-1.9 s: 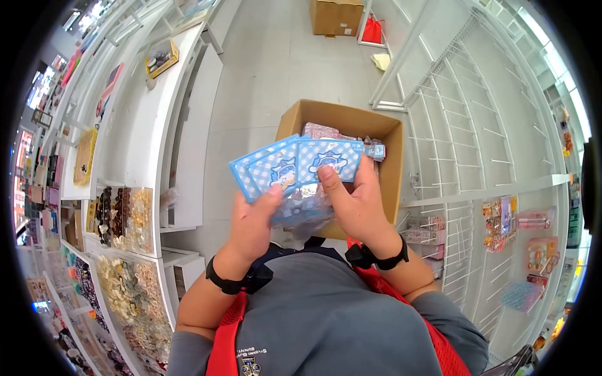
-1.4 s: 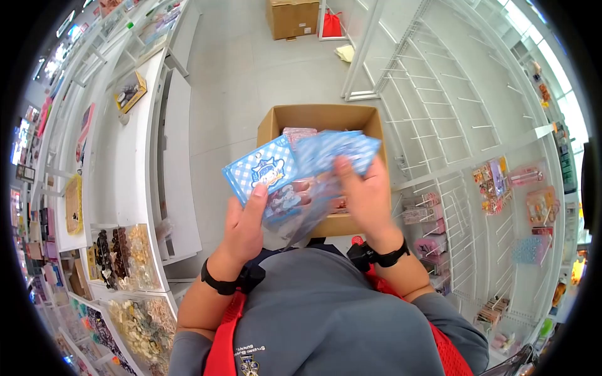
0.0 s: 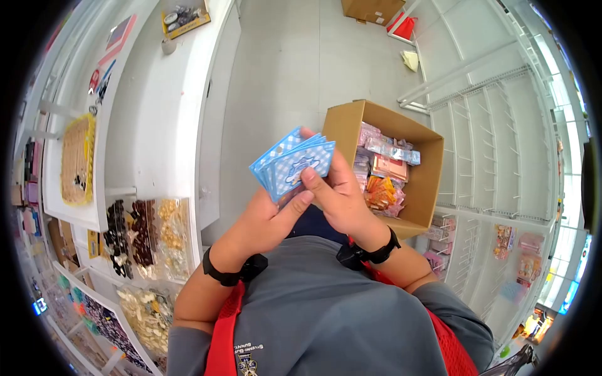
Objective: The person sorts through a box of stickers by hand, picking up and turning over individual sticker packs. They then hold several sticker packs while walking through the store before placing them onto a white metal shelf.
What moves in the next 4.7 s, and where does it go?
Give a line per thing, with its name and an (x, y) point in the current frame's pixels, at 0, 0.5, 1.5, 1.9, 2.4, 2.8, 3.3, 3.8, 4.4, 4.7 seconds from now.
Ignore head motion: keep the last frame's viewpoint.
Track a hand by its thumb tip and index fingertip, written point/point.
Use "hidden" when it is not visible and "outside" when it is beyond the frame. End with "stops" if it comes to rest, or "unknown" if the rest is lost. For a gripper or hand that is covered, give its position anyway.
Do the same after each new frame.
stack of blue checkered sticker packs: (293, 167) (347, 75) (397, 24) (434, 35) (460, 73) (466, 112) (453, 131) (442, 141) (412, 152) (407, 152)
left hand: (305, 189)/(317, 166) (341, 96)/(350, 84) (395, 22)/(391, 30) (418, 34)/(422, 40) (456, 73)/(454, 78) (464, 100)/(457, 101) (454, 129)/(448, 132) (439, 137)/(432, 144) (440, 149)/(445, 149) (436, 147)/(443, 150)
right hand: (305, 168)/(304, 130) (345, 73)/(359, 46) (446, 4)/(474, 22) (436, 27)/(456, 27) (462, 79)/(468, 79) (466, 104)/(469, 125) (442, 112)/(439, 117) (437, 131)/(433, 130) (409, 148)/(406, 150) (403, 150)/(400, 154)

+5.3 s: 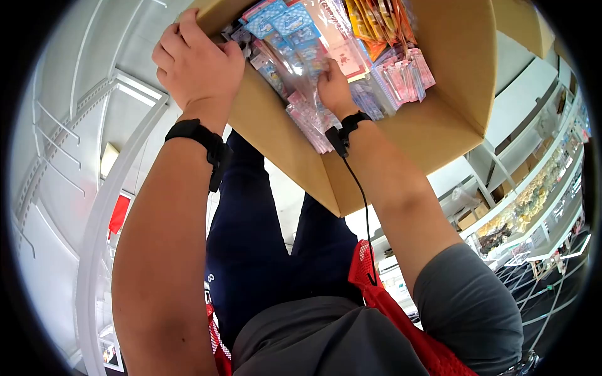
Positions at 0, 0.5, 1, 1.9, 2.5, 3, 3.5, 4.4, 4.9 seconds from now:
stack of blue checkered sticker packs: (306, 55) (298, 70) (291, 48) (288, 46) (460, 199) hidden hidden hidden hidden
left hand: (224, 42)/(194, 10) (225, 40)/(194, 8) (227, 40)/(195, 8) (226, 40)/(192, 10) (226, 47)/(198, 22) unknown
right hand: (321, 73)/(324, 62) (323, 90)/(321, 75) (309, 65)/(317, 55) (292, 73)/(322, 47) (444, 239)/(445, 222) (429, 286)/(426, 278) (367, 291)/(362, 282) (324, 326)/(323, 319) (346, 357)/(351, 355)

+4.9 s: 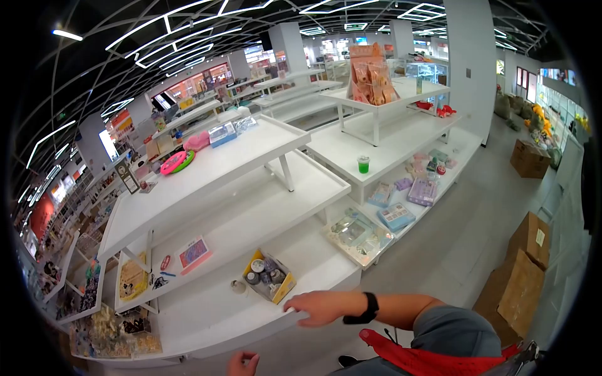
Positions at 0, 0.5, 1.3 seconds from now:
left hand: (258, 359)/(254, 357) (233, 357)/(229, 353) outside
right hand: (301, 324)/(288, 311) (220, 346)/(207, 338) outside

